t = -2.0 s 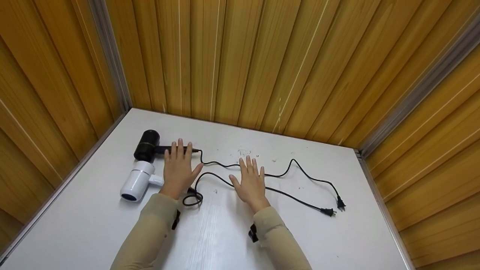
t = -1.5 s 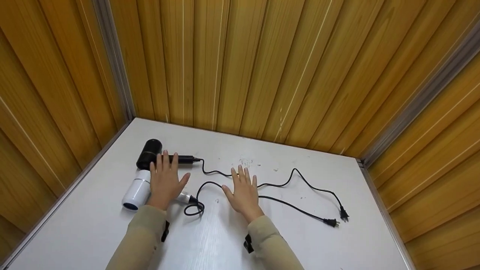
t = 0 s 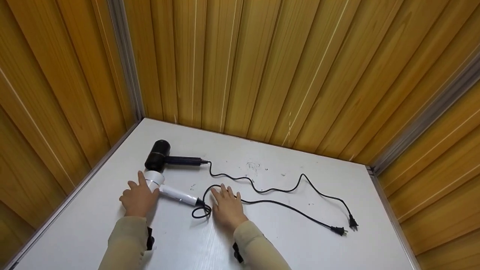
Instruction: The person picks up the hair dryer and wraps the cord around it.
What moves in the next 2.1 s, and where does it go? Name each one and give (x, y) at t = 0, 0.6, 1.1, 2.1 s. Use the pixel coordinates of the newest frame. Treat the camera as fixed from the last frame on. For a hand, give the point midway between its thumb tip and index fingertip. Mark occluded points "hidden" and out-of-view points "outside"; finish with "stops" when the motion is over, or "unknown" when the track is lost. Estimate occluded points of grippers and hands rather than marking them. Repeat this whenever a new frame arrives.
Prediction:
white hair dryer with black cord: (155, 182) (156, 187) (169, 181) hidden
left hand: (151, 183) (155, 198) (169, 188) unknown
right hand: (217, 199) (229, 198) (244, 206) unknown

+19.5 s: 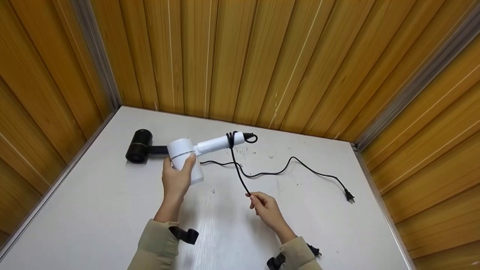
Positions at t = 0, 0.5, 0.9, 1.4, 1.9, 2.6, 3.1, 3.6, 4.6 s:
white hair dryer with black cord: (185, 151) (188, 152) (196, 154) (202, 158) (207, 161) (213, 169) (214, 177) (215, 182) (212, 180)
left hand: (187, 157) (190, 158) (197, 160) (204, 163) (207, 165) (214, 172) (217, 177) (218, 181) (213, 180)
right hand: (252, 199) (256, 199) (259, 194) (265, 186) (273, 176) (284, 164) (288, 161) (290, 160) (286, 163)

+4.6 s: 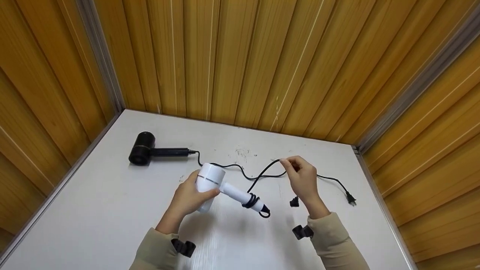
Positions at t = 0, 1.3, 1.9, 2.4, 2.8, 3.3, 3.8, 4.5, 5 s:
white hair dryer with black cord: (214, 181) (205, 168) (201, 162) (198, 159) (198, 158) (198, 157) (197, 159) (201, 161) (206, 164)
left hand: (214, 182) (204, 170) (201, 165) (199, 163) (198, 162) (199, 163) (198, 165) (201, 166) (206, 170)
right hand: (286, 165) (272, 184) (266, 195) (260, 207) (254, 212) (252, 211) (254, 212) (261, 206) (266, 194)

